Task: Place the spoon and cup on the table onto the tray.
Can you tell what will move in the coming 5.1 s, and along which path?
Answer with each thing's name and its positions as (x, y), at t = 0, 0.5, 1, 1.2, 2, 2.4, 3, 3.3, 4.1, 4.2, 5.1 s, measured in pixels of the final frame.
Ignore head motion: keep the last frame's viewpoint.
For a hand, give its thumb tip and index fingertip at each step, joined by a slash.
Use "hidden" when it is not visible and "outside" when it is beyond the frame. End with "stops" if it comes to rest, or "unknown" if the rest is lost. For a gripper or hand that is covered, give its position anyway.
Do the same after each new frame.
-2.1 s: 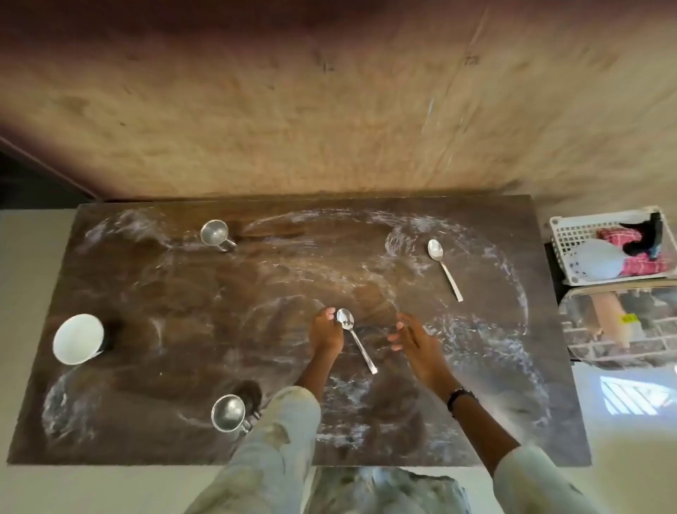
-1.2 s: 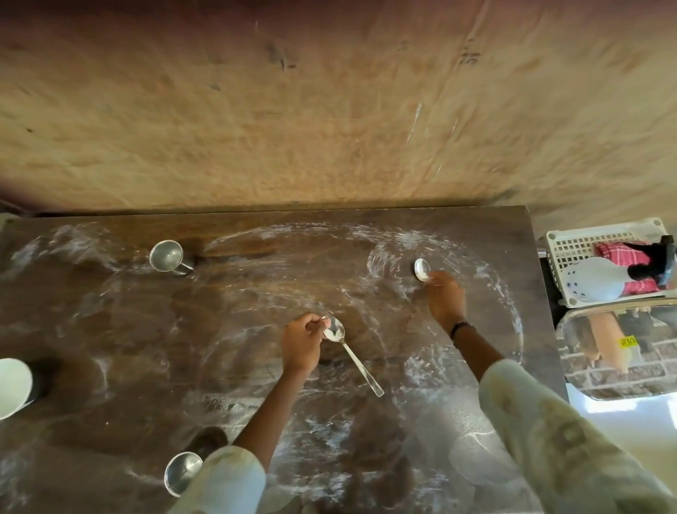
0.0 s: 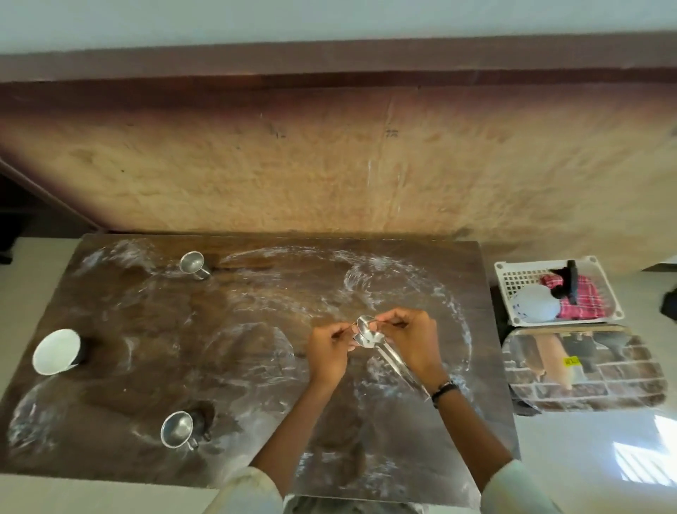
steel spoon: (387, 356) (478, 397) (496, 385) (495, 383) (578, 377) (558, 357) (544, 345) stops
steel spoon: (389, 350) (479, 397) (502, 389) (499, 387) (580, 378) (559, 357) (544, 345) stops
left hand: (354, 328)/(359, 328) (450, 379)/(455, 376) (458, 375)/(453, 368) (453, 372)/(449, 365) (554, 383)/(553, 389) (545, 374)/(532, 361) (536, 367)/(530, 355) (535, 364)/(522, 346) (384, 401)/(397, 397) (335, 415)/(349, 410) (194, 439)/(203, 441)
right hand: (371, 326)/(373, 323) (466, 381)/(469, 377) (531, 401)/(520, 383) (546, 411)/(530, 395) (635, 411)/(622, 401) (601, 378)/(594, 370) (574, 358)/(570, 354) (573, 349)/(561, 343) (449, 351)/(438, 354) (405, 354)/(396, 357) (227, 372)/(223, 376)

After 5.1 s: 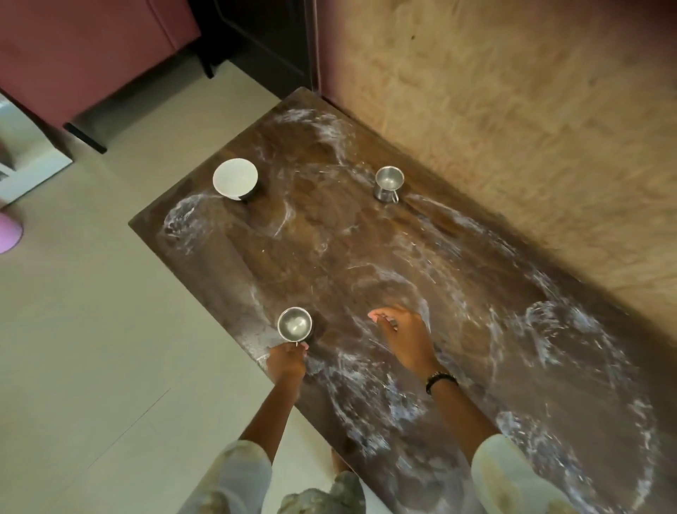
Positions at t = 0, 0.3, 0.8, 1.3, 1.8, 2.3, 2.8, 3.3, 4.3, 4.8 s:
steel cup: (295, 325) (290, 296) (297, 265) (323, 275) (415, 333) outside outside outside outside outside
steel cup: (389, 181) (389, 181) (389, 182) (391, 234) (478, 327) outside outside outside outside outside
left hand: (302, 345)/(304, 351) (302, 319)/(302, 316) (309, 284)/(307, 287) (336, 296)/(332, 298) (426, 363)/(420, 360) outside outside outside outside outside
right hand: (378, 315)/(369, 314) (390, 255)/(383, 254) (391, 202)/(395, 201) (395, 253)/(397, 251) (478, 361)/(480, 351) outside outside outside outside outside

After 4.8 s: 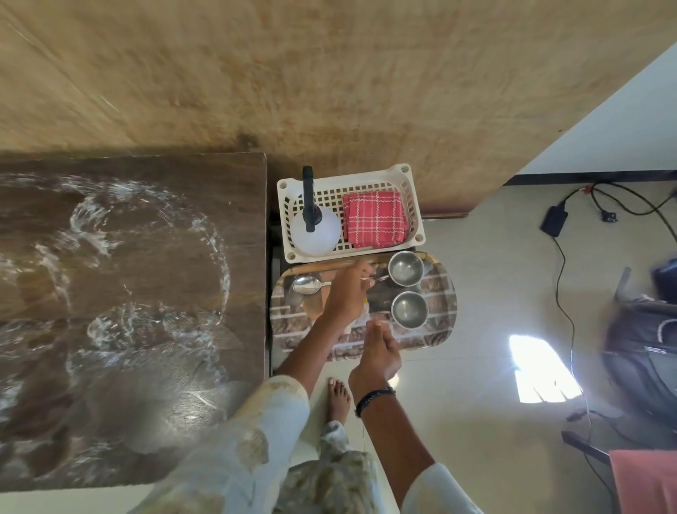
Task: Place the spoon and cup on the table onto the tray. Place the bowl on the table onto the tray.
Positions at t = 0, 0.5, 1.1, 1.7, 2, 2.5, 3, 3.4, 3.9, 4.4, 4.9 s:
white bowl: outside outside outside outside outside outside outside (166, 357) (327, 326) (330, 319) (330, 319)
left hand: (370, 279)/(371, 270) (205, 310)/(211, 302) outside outside outside outside outside (154, 378)/(145, 362) (308, 340)/(307, 335) (302, 321)/(296, 319) (322, 230)/(292, 183)
right hand: (372, 326)/(372, 323) (245, 302)/(245, 297) outside outside outside outside outside (192, 363)/(184, 333) (344, 342)/(342, 319) (351, 323)/(362, 304) (384, 210)/(386, 187)

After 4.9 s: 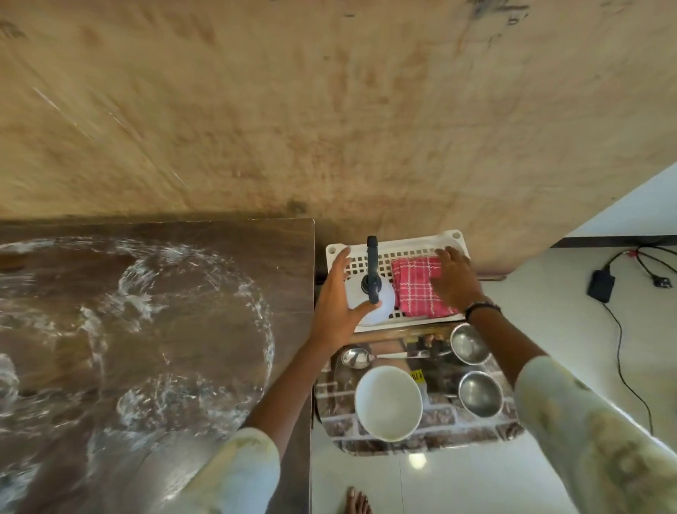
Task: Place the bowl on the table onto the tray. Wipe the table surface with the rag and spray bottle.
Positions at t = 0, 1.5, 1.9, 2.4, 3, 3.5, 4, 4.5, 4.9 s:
white spray bottle with black nozzle: (371, 295) outside outside outside outside outside outside outside outside
red checked rag: (423, 286) outside outside outside outside outside outside outside outside
left hand: (382, 301)/(350, 251) outside outside outside outside outside outside outside outside
right hand: (439, 277)/(438, 253) outside outside outside outside outside outside outside outside

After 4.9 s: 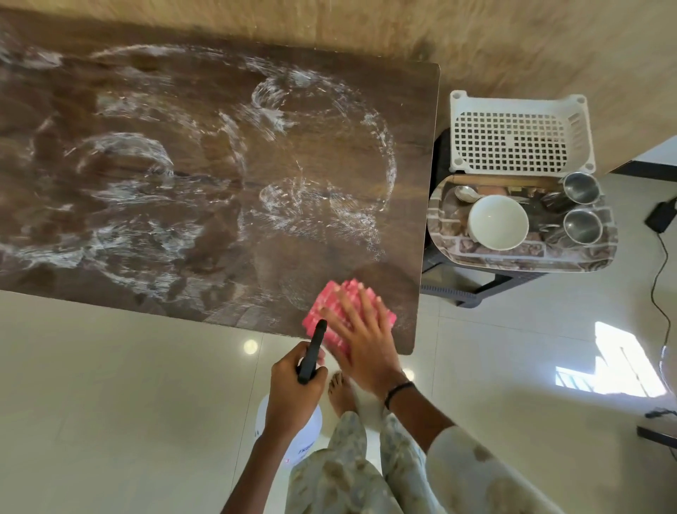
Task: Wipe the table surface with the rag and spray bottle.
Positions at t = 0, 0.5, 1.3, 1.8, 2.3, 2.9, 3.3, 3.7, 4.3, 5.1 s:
white spray bottle with black nozzle: (293, 411) (295, 401) (329, 350) (338, 331) (325, 331) (311, 318) (320, 307) (350, 274) (358, 257) (344, 245)
red checked rag: (347, 316) (348, 310) (391, 319) (395, 321) (403, 282) (388, 273) (358, 250) (399, 234) (404, 234) (404, 222)
left hand: (317, 370)/(321, 366) (324, 363)/(326, 365) (373, 315)/(373, 322) (383, 293)/(382, 299) (361, 292)/(362, 297) (346, 272)/(345, 278) (352, 262)/(350, 266) (392, 230)/(393, 238) (396, 219)/(398, 222) (379, 212)/(382, 211)
right hand: (327, 338)/(325, 307) (333, 329)/(330, 306) (370, 348)/(370, 316) (369, 348)/(369, 320) (394, 302)/(396, 271) (378, 296)/(371, 269) (344, 278)/(339, 250) (383, 256)/(379, 232) (381, 257)/(380, 227) (387, 245)/(384, 215)

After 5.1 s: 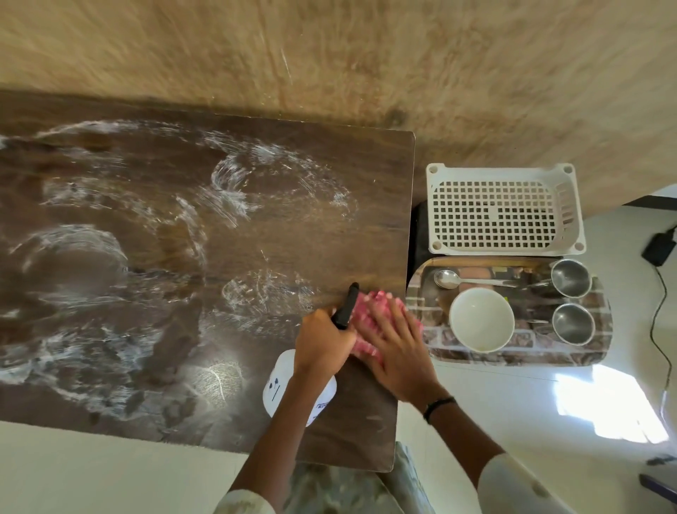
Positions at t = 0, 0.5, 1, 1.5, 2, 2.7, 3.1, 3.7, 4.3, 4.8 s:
white spray bottle with black nozzle: (307, 374) (279, 373) (258, 371) (279, 337) (310, 306) (290, 306) (285, 298) (312, 263) (328, 237) (319, 226)
red checked rag: (379, 321) (337, 296) (343, 255) (370, 272) (376, 261) (354, 195) (366, 211) (367, 230) (378, 233) (381, 202)
left hand: (347, 325)/(349, 332) (313, 318)/(313, 325) (296, 312)/(295, 318) (323, 290)/(321, 297) (349, 255)/(353, 260) (318, 250)/(318, 260) (315, 244)/(314, 251) (348, 214)/(350, 219) (373, 197)/(371, 201) (359, 186)/(360, 189)
right hand: (360, 349)/(357, 314) (318, 321)/(312, 293) (326, 273)/(329, 245) (353, 293)/(355, 265) (352, 279)/(354, 251) (335, 213)/(338, 187) (353, 228)/(353, 200) (344, 253)/(342, 226) (350, 253)/(343, 231) (356, 218)/(359, 191)

